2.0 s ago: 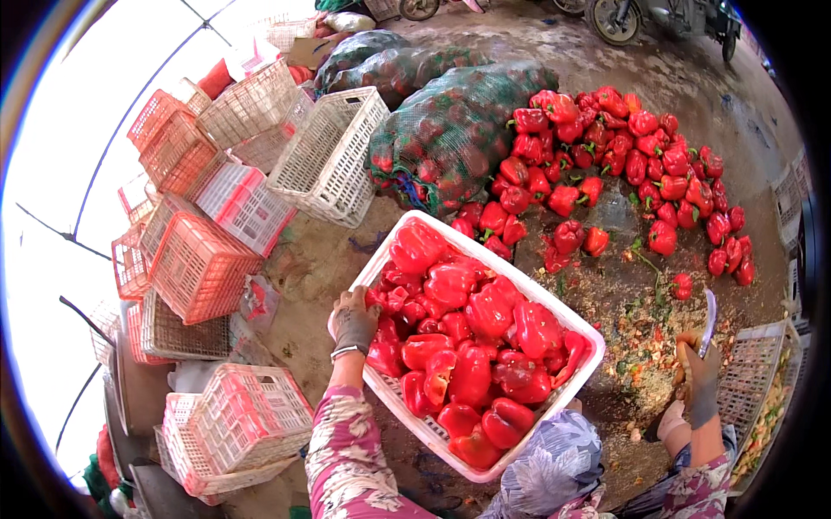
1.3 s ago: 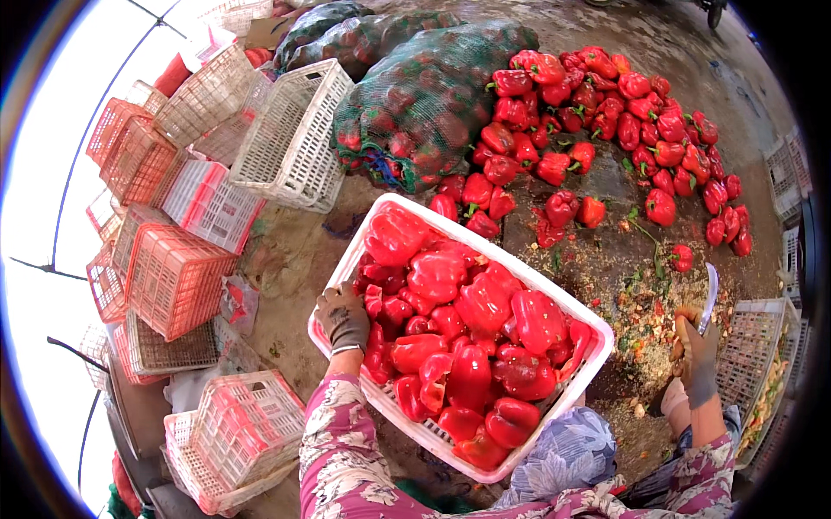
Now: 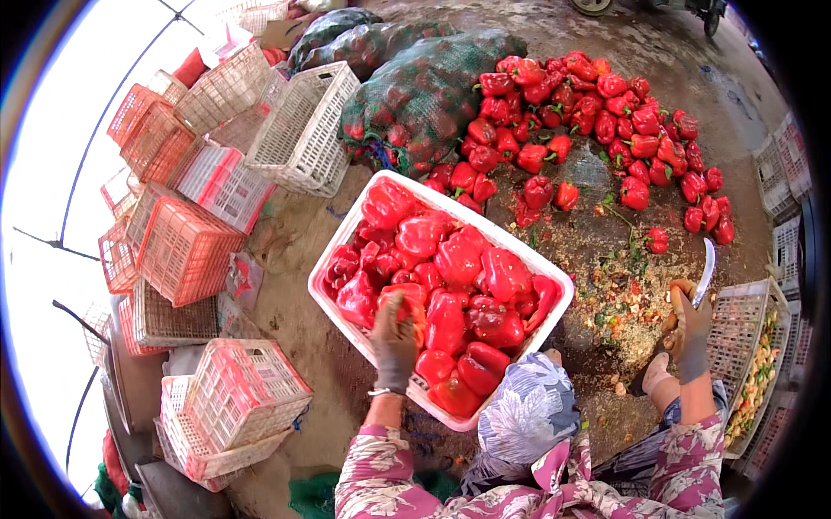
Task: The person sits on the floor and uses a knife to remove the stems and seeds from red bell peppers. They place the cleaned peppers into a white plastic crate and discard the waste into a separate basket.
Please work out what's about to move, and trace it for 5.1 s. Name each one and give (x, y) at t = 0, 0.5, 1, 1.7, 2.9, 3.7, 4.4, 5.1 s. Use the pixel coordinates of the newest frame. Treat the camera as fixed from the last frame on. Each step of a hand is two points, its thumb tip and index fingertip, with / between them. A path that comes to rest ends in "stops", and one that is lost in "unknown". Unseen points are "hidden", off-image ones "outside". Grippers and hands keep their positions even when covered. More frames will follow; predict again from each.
curved knife: (702, 285) (705, 290) (693, 282) (686, 287) (736, 344) (732, 331) (693, 330) (724, 342)
red bell pepper: (538, 192) (538, 192) (538, 192) (538, 192) (548, 222) (716, 320) (737, 302) (723, 348)
left hand: (409, 312)/(401, 288) (395, 245)/(373, 224) (368, 255)/(367, 231) (394, 259)/(382, 241) (555, 216)/(536, 193) (702, 345)/(709, 293) (728, 317)/(717, 270) (715, 364)/(715, 314)
right hand: (679, 287)/(675, 285) (680, 290)/(676, 288) (667, 285)/(666, 284) (665, 284)/(660, 285) (715, 342)/(711, 333) (715, 349)/(718, 323) (685, 347)/(691, 336) (708, 365)/(727, 319)

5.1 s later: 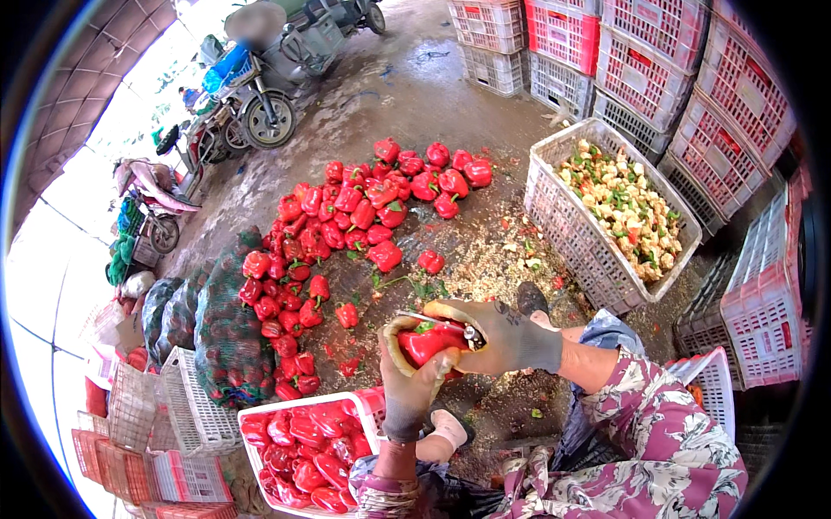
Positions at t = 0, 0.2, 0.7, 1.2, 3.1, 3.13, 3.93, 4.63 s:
curved knife: (448, 326) (454, 324) (471, 307) (469, 296) (455, 305) (455, 305) (465, 311) (505, 322)
red bell pepper: (431, 345) (441, 345) (452, 353) (425, 355) (451, 363) (453, 365) (494, 350) (491, 365)
left hand: (455, 350)/(415, 323) (459, 347)/(420, 326) (459, 358)/(432, 336) (429, 334)/(412, 326) (453, 356)/(453, 338) (448, 354)/(455, 339) (488, 351)/(478, 316) (476, 318)/(502, 314)
right hand: (446, 360)/(431, 310) (452, 359)/(439, 314) (472, 355)/(455, 327) (462, 341)/(450, 322) (456, 353)/(453, 321) (457, 353)/(454, 321) (471, 330)/(481, 311) (502, 327)/(495, 307)

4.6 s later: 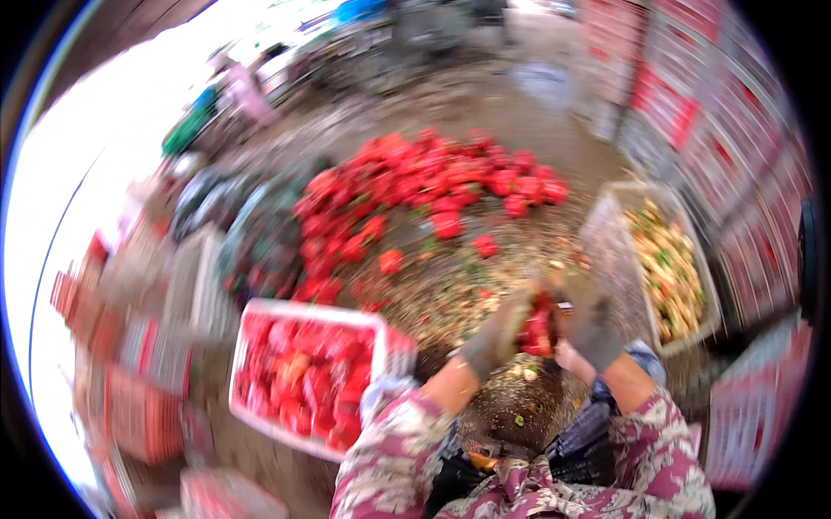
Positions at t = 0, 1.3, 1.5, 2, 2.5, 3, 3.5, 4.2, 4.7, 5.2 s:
curved knife: (558, 296) (604, 262) (587, 251) (557, 249) (565, 268) (599, 273) (607, 286) (657, 272) (564, 285) (582, 244)
left hand: (535, 284)/(553, 294) (329, 346)/(309, 336) (351, 345)/(326, 332) (350, 351)/(325, 337) (370, 379)/(346, 362) (295, 367)/(279, 359) (370, 390)/(368, 371) (377, 352)/(362, 335) (379, 271)/(371, 263) (460, 229)/(440, 222)
right hand: (553, 300)/(556, 280) (575, 278)/(577, 279) (558, 269)/(563, 269) (531, 274)/(532, 272) (538, 290)/(538, 289) (572, 288)/(573, 290) (575, 302)/(575, 302) (633, 284)/(632, 284) (565, 296)/(566, 296) (561, 261)/(558, 265)

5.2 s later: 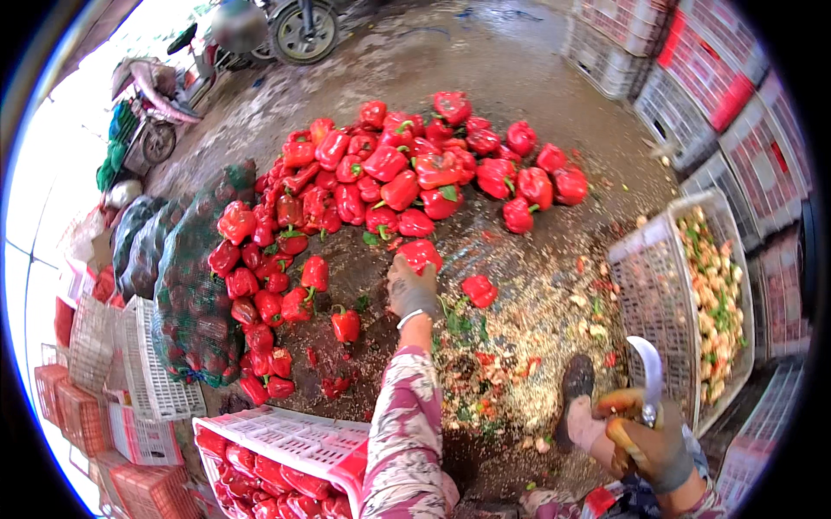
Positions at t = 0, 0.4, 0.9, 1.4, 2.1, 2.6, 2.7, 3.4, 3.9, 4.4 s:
curved knife: (651, 387) (655, 357) (631, 407) (595, 495) (567, 489) (536, 487) (541, 487) (600, 500) (627, 485) (646, 461)
red bell pepper: (418, 257) (415, 260) (446, 359) outside (525, 512) outside outside outside outside (564, 508)
left hand: (429, 268)/(398, 259) (434, 262)/(399, 253) (469, 385)/(417, 327) outside/(509, 502) (547, 514)/outside outside outside outside outside outside/(556, 494)
right hand: (614, 423)/(605, 414) (615, 388)/(605, 380) (596, 445)/(586, 420) outside/(568, 473) (555, 513)/(566, 488) (537, 508)/(542, 489) (542, 505)/(551, 483) outside/(578, 498) outside/(572, 511) (596, 501)/(593, 477)

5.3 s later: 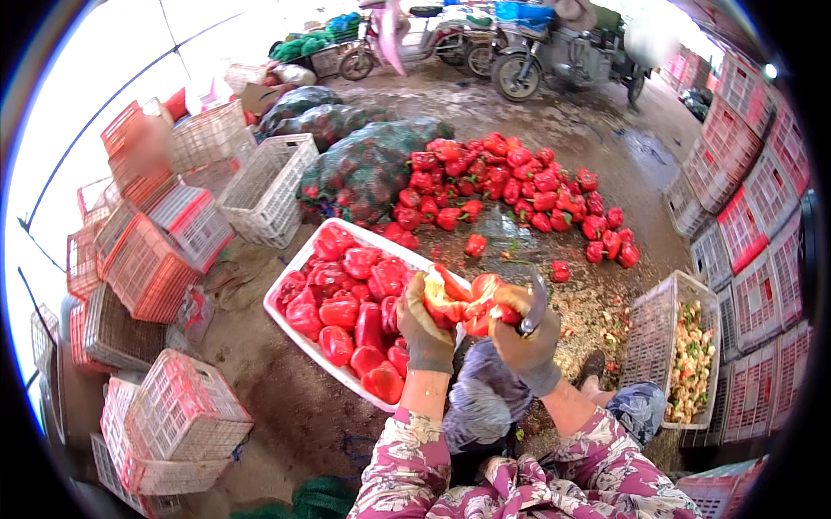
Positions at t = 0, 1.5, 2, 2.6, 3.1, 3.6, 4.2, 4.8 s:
curved knife: (536, 305) (432, 348) (436, 342) (464, 338) (641, 300) (681, 325) (697, 333) (725, 365)
red bell pepper: (465, 301) (415, 387) (413, 374) (415, 367) (306, 316) (299, 310) (299, 310) hidden
left hand: (418, 280)/(427, 275) (412, 365)/(426, 349) (396, 351)/(407, 340) (417, 357)/(419, 333) (298, 324)/(299, 305) (339, 311)/(323, 297) (352, 328)/(335, 311) (343, 291)/(335, 277)
right hand: (499, 321)/(503, 299) (419, 392)/(419, 375) (418, 383)/(422, 362) (439, 373)/(439, 365) (624, 307)/(616, 303) (670, 324)/(656, 326) (679, 323)/(673, 326) (719, 366)/(715, 370)

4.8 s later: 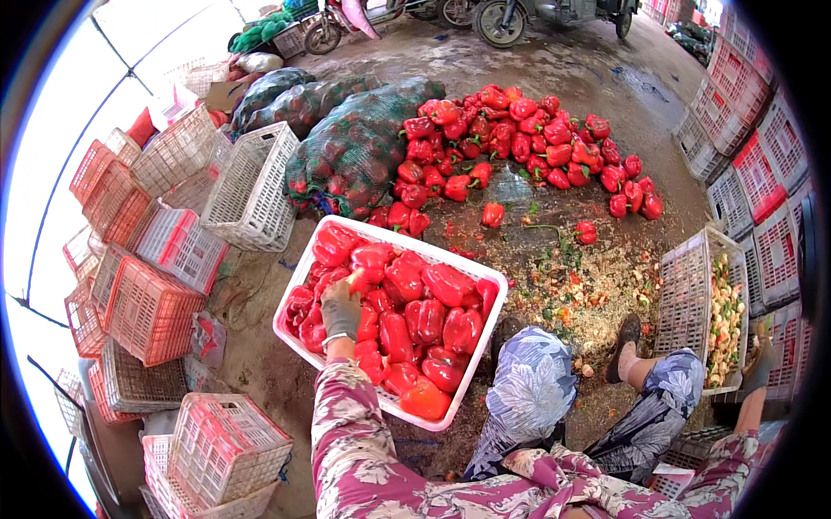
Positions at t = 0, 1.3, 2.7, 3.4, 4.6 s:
curved knife: (762, 335) (738, 297) (699, 266) (693, 286) (662, 293)
orange-red bell pepper: hidden (621, 154) (577, 194) (705, 276) (694, 266)
left hand: (362, 293)/(349, 278) (501, 211)/(496, 198) (556, 218)/(552, 200) (671, 319)/(686, 245) (672, 287)/(656, 241)
right hand: (757, 335)/(753, 339) (722, 299)/(723, 297) (685, 272)/(680, 272) (683, 295)/(668, 279) (654, 311)/(661, 296)

